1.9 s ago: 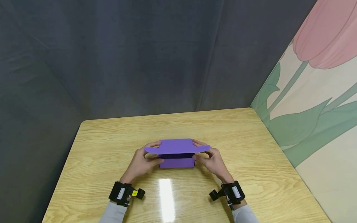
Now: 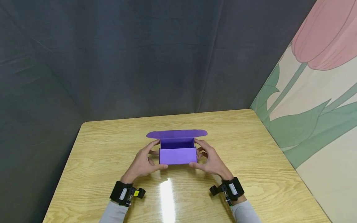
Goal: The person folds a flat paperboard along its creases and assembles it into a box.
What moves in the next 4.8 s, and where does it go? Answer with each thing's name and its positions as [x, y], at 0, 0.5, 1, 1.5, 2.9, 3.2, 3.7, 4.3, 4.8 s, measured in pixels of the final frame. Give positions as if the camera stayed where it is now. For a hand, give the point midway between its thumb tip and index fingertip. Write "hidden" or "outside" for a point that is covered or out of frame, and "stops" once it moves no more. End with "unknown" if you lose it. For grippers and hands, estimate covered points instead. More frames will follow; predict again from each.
right hand: [195, 151] [195, 150] [196, 150] [196, 152] [198, 152] [202, 148] [201, 150] [199, 149] [200, 146]

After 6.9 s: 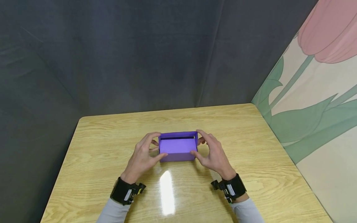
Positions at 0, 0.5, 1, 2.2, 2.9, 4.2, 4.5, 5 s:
left hand: [168, 145] [168, 145] [169, 145] [169, 148] [169, 149] [168, 153] stops
right hand: [198, 142] [198, 143] [198, 144] [201, 152] stops

